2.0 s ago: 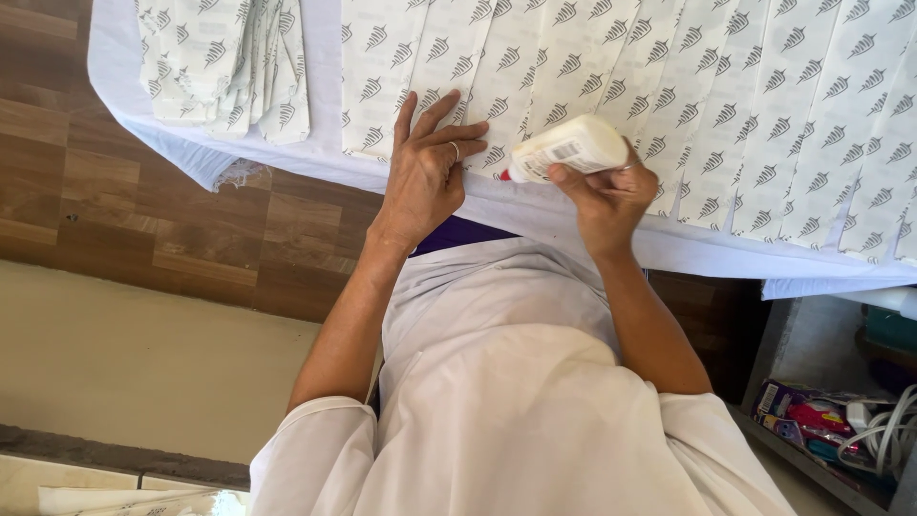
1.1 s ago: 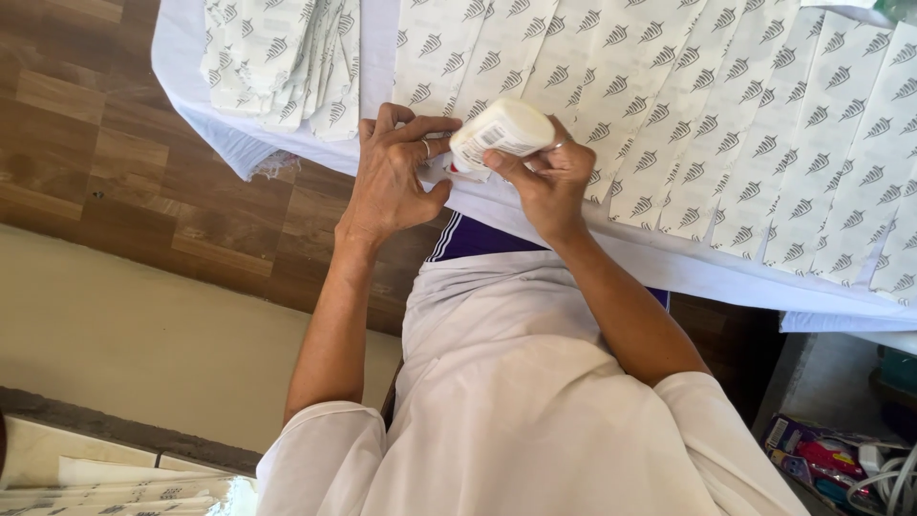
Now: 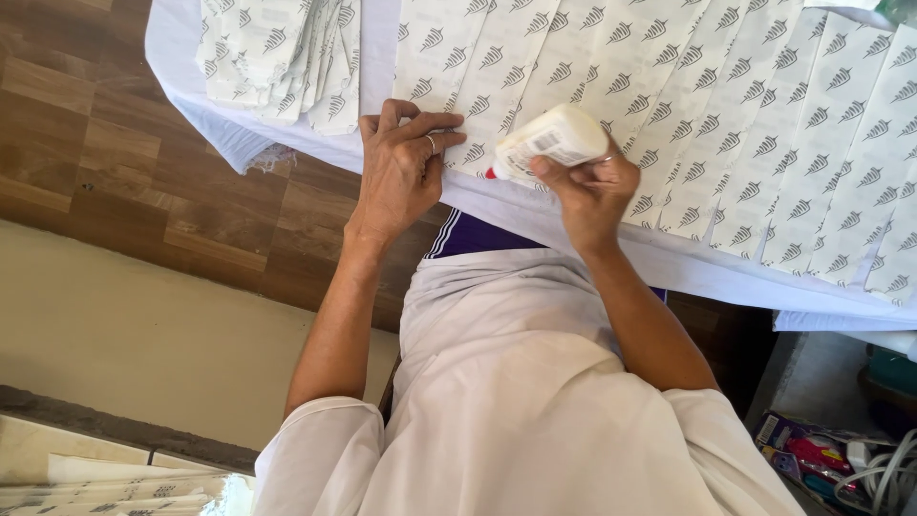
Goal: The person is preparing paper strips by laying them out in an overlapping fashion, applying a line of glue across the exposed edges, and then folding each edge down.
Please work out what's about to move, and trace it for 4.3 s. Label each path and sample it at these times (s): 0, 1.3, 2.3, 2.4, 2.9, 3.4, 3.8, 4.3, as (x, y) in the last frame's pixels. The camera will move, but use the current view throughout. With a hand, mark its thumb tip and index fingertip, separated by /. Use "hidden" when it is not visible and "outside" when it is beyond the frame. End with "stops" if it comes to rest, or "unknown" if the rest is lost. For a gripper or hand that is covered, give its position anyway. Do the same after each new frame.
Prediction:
white glue bottle with red tip: (553, 143) (472, 114) (552, 42) (696, 19) outside stops
left hand: (436, 150)/(463, 144) (395, 155)/(398, 125) (372, 142)/(402, 121) (372, 135)/(402, 117) (472, 118)/(498, 118) (751, 192)/(786, 191) outside outside
right hand: (535, 161)/(558, 130) (465, 134)/(483, 108) (539, 67)/(556, 53) (689, 13)/outside unknown

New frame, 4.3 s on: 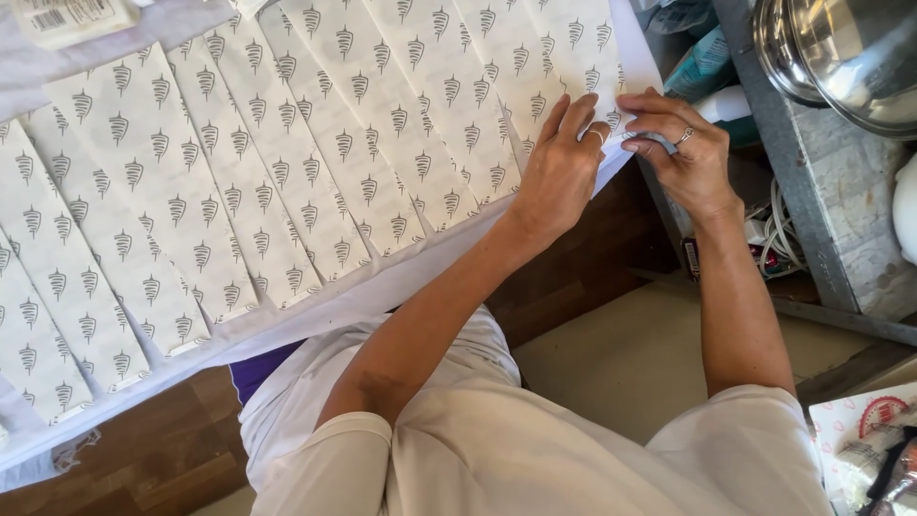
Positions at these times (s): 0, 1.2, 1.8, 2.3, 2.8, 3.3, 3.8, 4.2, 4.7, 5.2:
left hand: (591, 146)/(600, 128) (571, 140)/(580, 141) (574, 147)/(587, 144) (548, 179)/(559, 155) (544, 187)/(542, 180) (528, 167)/(533, 176) (510, 179)/(534, 161) (514, 181)/(534, 166) (485, 214)/(484, 200) (485, 205)/(483, 208)
right hand: (623, 135)/(625, 130) (600, 130)/(626, 118) (611, 134)/(628, 122) (586, 163)/(587, 144) (562, 179)/(562, 172) (561, 165)/(567, 166) (558, 153)/(564, 159) (564, 155)/(562, 160) (500, 211)/(496, 196) (510, 193)/(512, 193)

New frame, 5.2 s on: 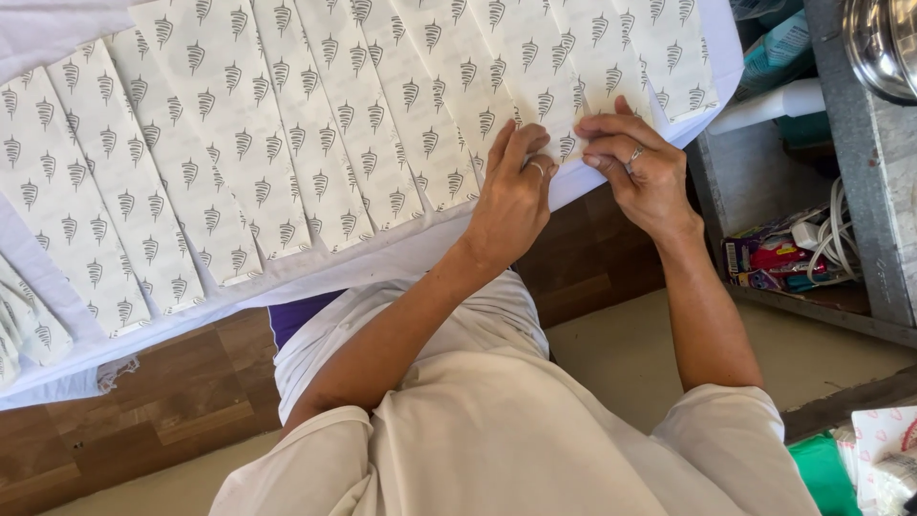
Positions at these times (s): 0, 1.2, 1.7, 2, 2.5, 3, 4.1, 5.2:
left hand: (550, 162)/(546, 166) (496, 195)/(493, 181) (494, 182)/(490, 189) (492, 181)/(489, 179) (504, 176)/(490, 169) (442, 218)/(436, 201) (438, 203)/(435, 208) (397, 236)/(387, 219)
right hand: (580, 149)/(583, 149) (521, 184)/(516, 170) (520, 173)/(524, 175) (508, 172)/(522, 162) (517, 166)/(519, 164) (462, 206)/(457, 193) (455, 195)/(463, 195) (420, 212)/(409, 202)

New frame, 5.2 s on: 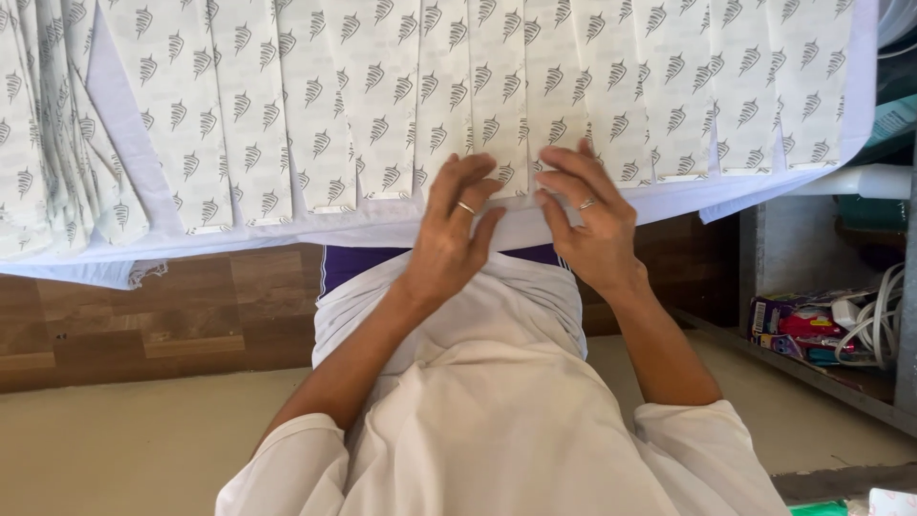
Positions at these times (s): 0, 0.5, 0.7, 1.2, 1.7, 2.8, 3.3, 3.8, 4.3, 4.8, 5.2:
left hand: (505, 205)/(506, 185) (486, 200)/(486, 198) (487, 191)/(481, 197) (478, 191)/(479, 179) (430, 212)/(429, 193) (419, 200)/(414, 194) (416, 193)/(418, 180) (361, 214)/(357, 197) (359, 214)/(356, 214) (364, 203)/(351, 203) (345, 212)/(348, 209)
right hand: (539, 187)/(536, 173) (523, 193)/(523, 191) (520, 183)/(526, 190) (516, 177)/(522, 178) (459, 206)/(454, 192) (446, 189)/(454, 183) (451, 189)/(451, 186) (381, 217)/(377, 198) (387, 214)/(394, 211) (368, 202)/(381, 194) (386, 201)/(376, 195)

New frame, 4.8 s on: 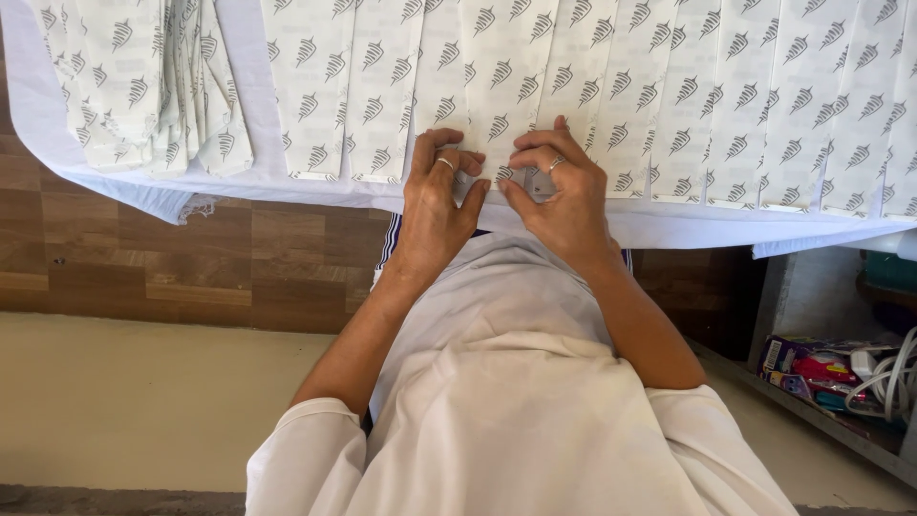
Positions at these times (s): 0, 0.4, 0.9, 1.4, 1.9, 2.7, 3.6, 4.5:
left hand: (481, 179)/(472, 177) (469, 185)/(478, 183) (421, 191)/(418, 175) (421, 183)/(417, 184) (417, 177)/(412, 173) (394, 182)/(390, 167) (347, 171)/(346, 177) (333, 168)/(326, 160)
right hand: (494, 179)/(513, 174) (511, 181)/(509, 173) (448, 190)/(448, 175) (450, 183)/(456, 187) (441, 176)/(448, 167) (425, 177)/(407, 172) (380, 174)/(392, 181) (388, 172)/(388, 161)

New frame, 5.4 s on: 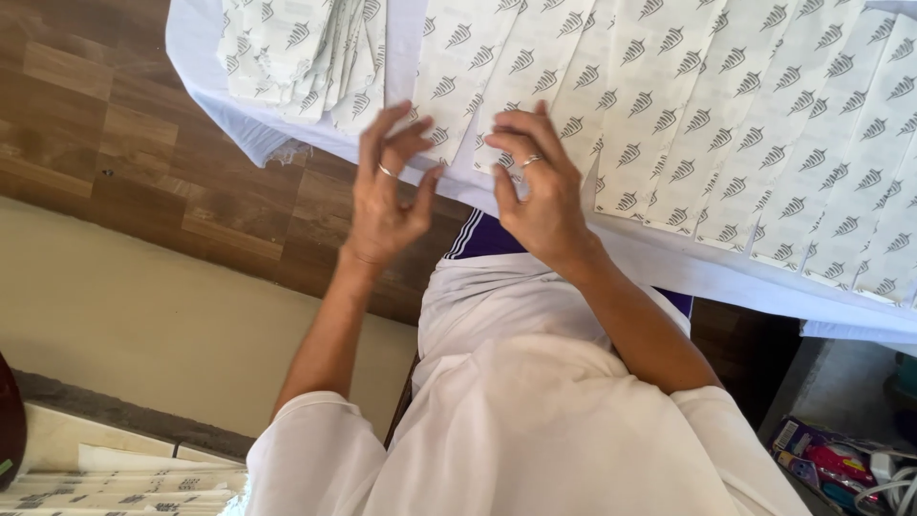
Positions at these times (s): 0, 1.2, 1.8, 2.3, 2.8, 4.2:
set of overlapping leaf-printed paper strips: (688, 118) (688, 118) (688, 118) (688, 118) (703, 105) (676, 109)
left hand: (440, 165)/(434, 149) (410, 146)/(401, 142) (427, 146)/(411, 120) (411, 140)/(422, 126) (516, 59)/outside (632, 138)/(640, 53)
right hand: (490, 163)/(487, 148) (450, 153)/(454, 152) (445, 159)/(457, 148) (472, 163)/(471, 139) outside (777, 209)/(854, 148)

